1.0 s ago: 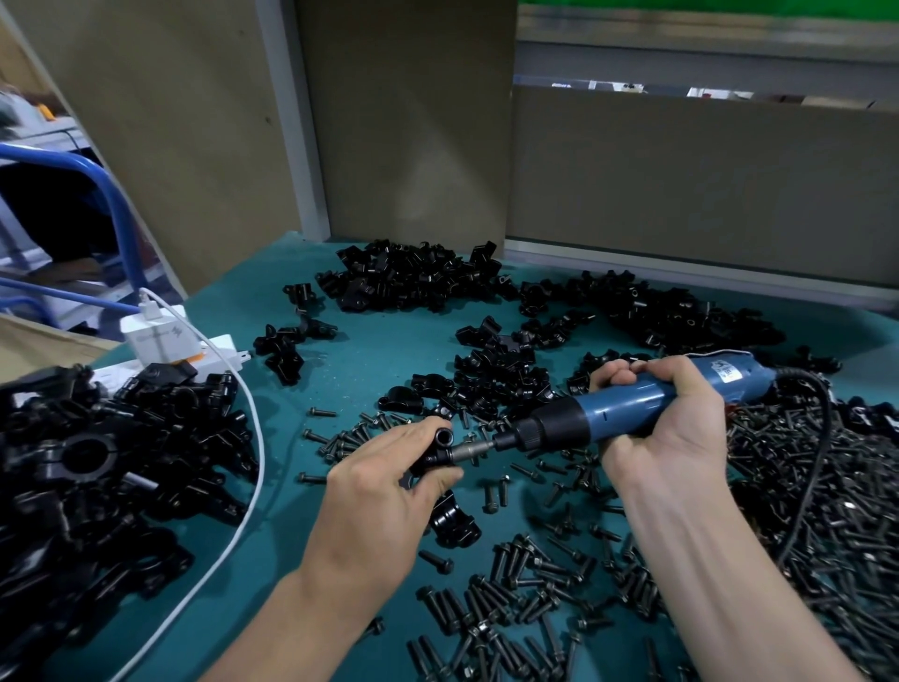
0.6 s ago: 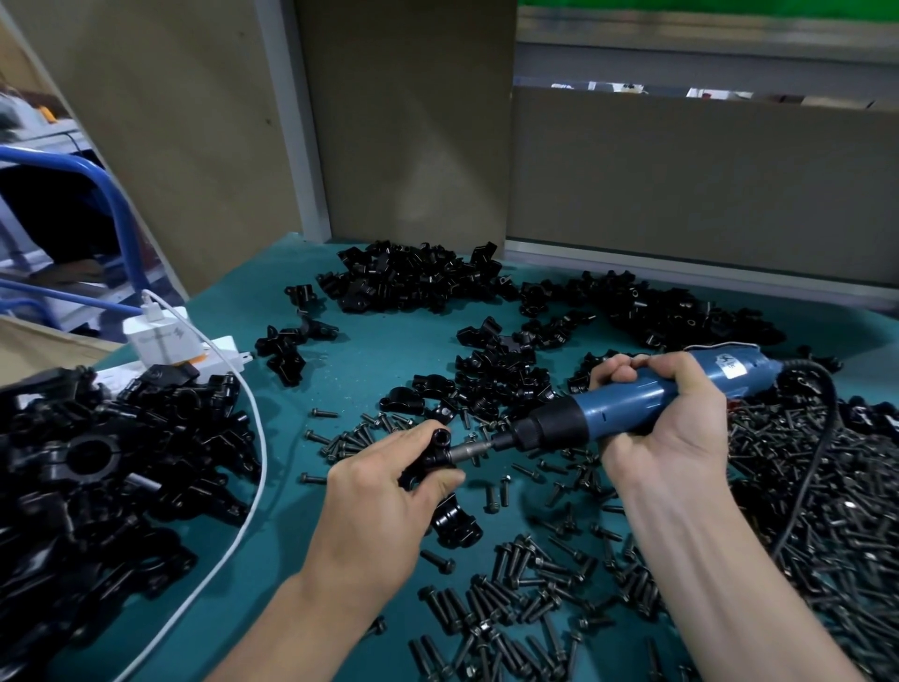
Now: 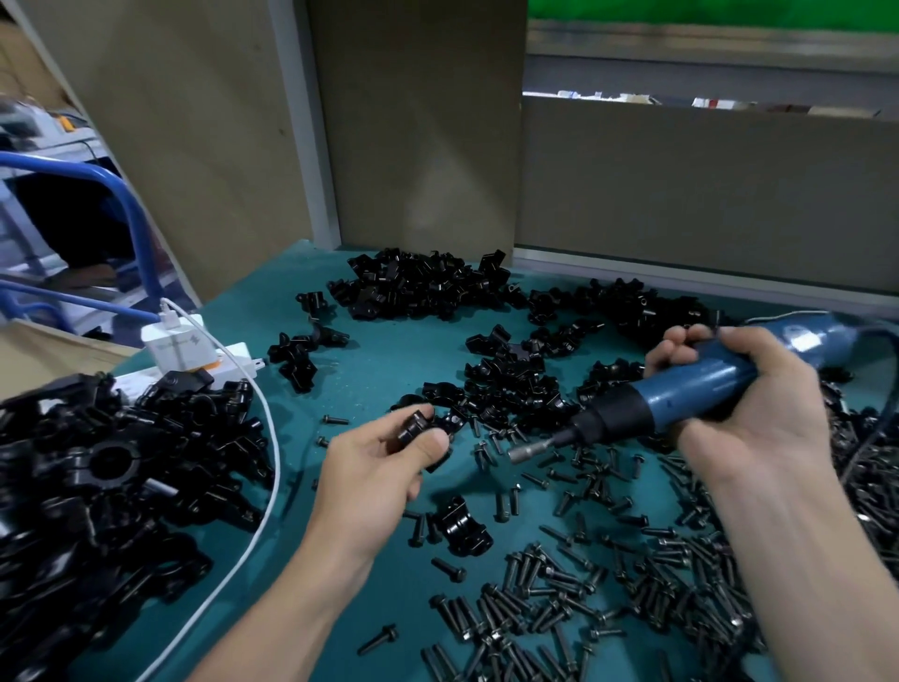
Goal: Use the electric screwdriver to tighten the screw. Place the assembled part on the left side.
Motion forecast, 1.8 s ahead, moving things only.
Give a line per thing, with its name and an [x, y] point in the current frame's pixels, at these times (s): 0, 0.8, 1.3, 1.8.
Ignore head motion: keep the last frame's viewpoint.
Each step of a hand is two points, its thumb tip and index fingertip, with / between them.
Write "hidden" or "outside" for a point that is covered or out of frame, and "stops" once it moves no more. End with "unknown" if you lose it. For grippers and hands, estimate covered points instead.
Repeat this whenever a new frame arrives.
blue electric screwdriver: [688, 389] [562, 458] [558, 468] [558, 468]
black metal clamp assembly: [417, 436] [412, 447] [420, 419] [411, 418]
left hand: [442, 431]/[431, 401] [391, 410]/[429, 426] [395, 400]/[429, 399] [407, 394]/[411, 387]
right hand: [702, 328]/[702, 334] [560, 386]/[617, 403] [401, 432]/[405, 416] [397, 454]/[406, 390]

